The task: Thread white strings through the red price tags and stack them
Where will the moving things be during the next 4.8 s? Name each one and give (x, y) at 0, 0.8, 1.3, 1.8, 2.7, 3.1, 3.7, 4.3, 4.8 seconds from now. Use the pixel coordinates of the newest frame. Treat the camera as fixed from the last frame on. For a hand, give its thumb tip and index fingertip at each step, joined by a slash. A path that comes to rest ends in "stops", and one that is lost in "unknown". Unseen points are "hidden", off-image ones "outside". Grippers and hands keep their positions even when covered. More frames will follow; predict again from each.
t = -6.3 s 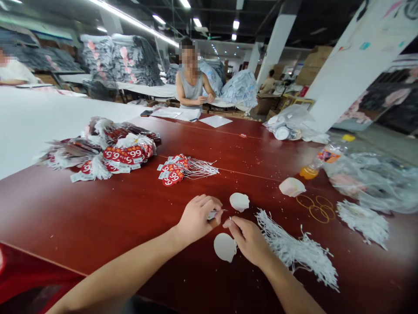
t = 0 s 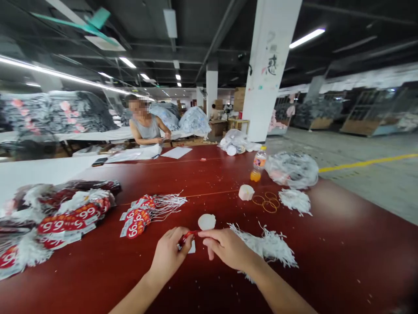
red price tag with white back: (189, 235) (185, 246) (194, 242) (203, 237) (192, 248) (195, 263) stops
white string: (208, 244) (213, 252) (213, 255) (213, 258) (208, 256) (211, 254) (208, 251) (205, 248) (204, 250)
small white barcode label: (191, 248) (191, 248) (191, 248) (191, 248) (191, 248) (191, 248) (182, 242) (193, 234) (193, 245)
left hand: (190, 233)/(190, 234) (184, 248)/(185, 248) unknown
right hand: (207, 240)/(197, 237) (209, 227)/(204, 235) unknown

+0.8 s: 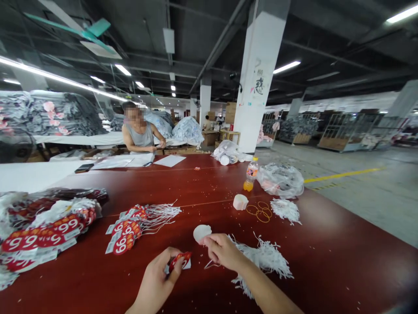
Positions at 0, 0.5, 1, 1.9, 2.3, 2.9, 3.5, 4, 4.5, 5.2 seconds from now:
red price tag with white back: (181, 259) (190, 253) (200, 248) (189, 260) (193, 276) (193, 276) (193, 276) (193, 276) (194, 278) (113, 250)
white string: (210, 263) (211, 266) (211, 269) (205, 267) (207, 265) (205, 263) (202, 260) (200, 261) (207, 261) (146, 237)
small white barcode label: (187, 263) (187, 263) (187, 263) (187, 263) (187, 263) (174, 255) (188, 245) (187, 258) (207, 267) hidden

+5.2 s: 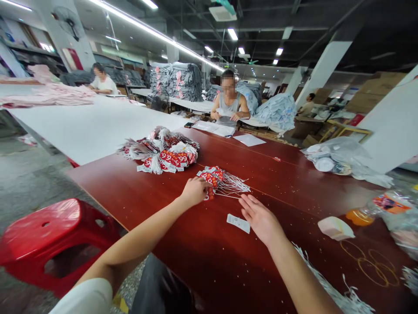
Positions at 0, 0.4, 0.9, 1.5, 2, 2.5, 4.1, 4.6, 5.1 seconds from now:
red price tag with white back: (207, 191) (214, 180) hidden hidden hidden hidden hidden hidden hidden
red price tag with white back: (269, 225) (269, 225) (272, 228) (256, 231) (256, 240) (260, 240) (252, 271) stops
white string: hidden hidden hidden (273, 240) (271, 248) (270, 254) (250, 264) (244, 258) (255, 253)
small white barcode label: (238, 223) (238, 223) (238, 223) (238, 223) (238, 223) (238, 223) hidden (243, 226) (250, 227)
left hand: (208, 192)/(213, 189) (225, 189)/(221, 175) (273, 236)/(274, 231) (257, 227)/(256, 227) (260, 238)/(262, 238) (264, 243)/(268, 243) unknown
right hand: (249, 204)/(251, 198) (275, 237)/(275, 234) (293, 265)/(294, 269) (277, 244)/(278, 241) (274, 243)/(274, 241) (272, 243)/(273, 240) (249, 268)/(250, 268) (250, 262)/(251, 265) unknown

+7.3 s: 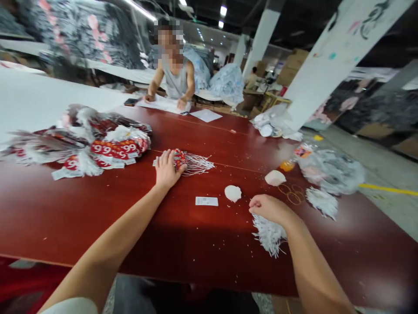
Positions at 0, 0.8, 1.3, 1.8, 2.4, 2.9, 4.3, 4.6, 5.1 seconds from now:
red price tag with white back: (233, 193) hidden hidden (232, 201) (234, 208) (236, 227) (234, 234) stops
white string: hidden hidden hidden (222, 238) (232, 231) (246, 216) (232, 205) (241, 222) (246, 225)
small white barcode label: (206, 201) (206, 201) (206, 201) (206, 201) (206, 201) (206, 201) (223, 206) (227, 206) hidden
left hand: (184, 165)/(175, 152) (243, 195)/(237, 193) (130, 148)/(132, 157) (232, 206)/(231, 200) (233, 208)/(235, 208) (240, 229)/(236, 215) (227, 205)/(227, 205) (229, 208)/(230, 208) (237, 241)/(234, 232)
right hand: (249, 207)/(248, 206) (238, 215)/(232, 213) unknown

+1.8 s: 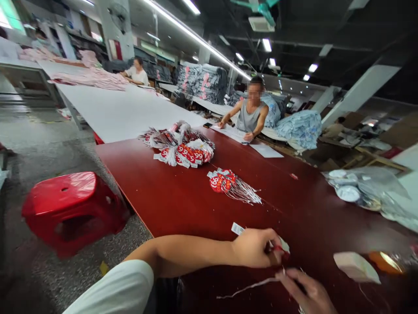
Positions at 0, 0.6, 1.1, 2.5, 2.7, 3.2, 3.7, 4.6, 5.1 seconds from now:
red price tag with white back: (277, 250) (278, 261) (274, 286) (269, 293) (269, 293) (270, 298) (227, 199) hidden hidden
white string: (250, 287) (266, 288) (291, 283) (277, 256) (284, 285) (293, 293) (251, 209) hidden hidden
small white barcode label: (238, 229) (238, 229) (238, 229) (263, 248) (268, 251) hidden hidden hidden hidden
left hand: (277, 257)/(277, 249) (278, 259)/(280, 262) (280, 293)/(278, 271) (270, 251)/(270, 251) (273, 256)/(274, 257) (269, 308)/(267, 292) (227, 197)/(231, 200) (266, 230)/(263, 230) (286, 250)/(280, 248)
right hand: (280, 270)/(278, 273) (283, 263)/(282, 280) (292, 263)/(289, 267) (279, 257)/(279, 272) (279, 259)/(276, 272) (319, 287)/(311, 285) (278, 221)/(282, 216) (300, 289)/(299, 290) (311, 298)/(304, 294)

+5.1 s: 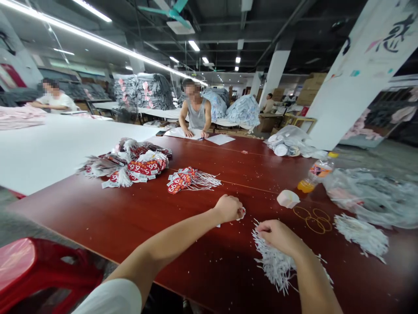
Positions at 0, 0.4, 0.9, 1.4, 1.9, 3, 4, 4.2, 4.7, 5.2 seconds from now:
red price tag with white back: (240, 213) (218, 215) (214, 220) (214, 225) (219, 235) (218, 245) (223, 253) (222, 254) (176, 182) hidden
white string: hidden (255, 227) (217, 236) (208, 240) (223, 233) (226, 237) (239, 234) (238, 227) (196, 187) hidden
small white barcode label: (207, 220) (207, 220) (207, 220) (207, 220) (207, 220) (218, 214) hidden hidden hidden hidden
left hand: (241, 212)/(239, 212) (223, 216)/(222, 214) (210, 219)/(212, 216) (209, 221)/(212, 219) (215, 236)/(214, 236) (216, 213)/(217, 214) (225, 262)/(226, 250) (221, 272)/(227, 251) (174, 184)/(177, 178) (192, 178)/(187, 168)
right hand: (260, 235)/(257, 235) (258, 230)/(258, 232) (220, 221)/(221, 228) (216, 227)/(218, 235) (223, 226)/(224, 231) (224, 224)/(224, 232) (243, 226)/(239, 232) (252, 215)/(249, 217) (208, 185)/(208, 181) (260, 249)/(260, 246)

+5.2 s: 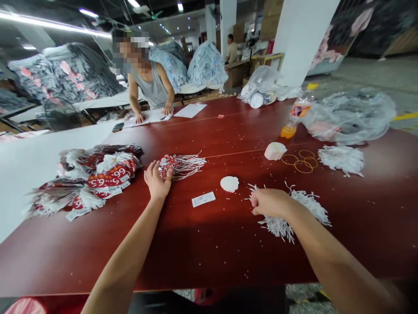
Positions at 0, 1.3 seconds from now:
red price tag with white back: (229, 183) (217, 200)
left hand: (169, 170)/(159, 161) (216, 199)/(216, 197)
right hand: (260, 213)/(260, 210) (224, 196)/(225, 197)

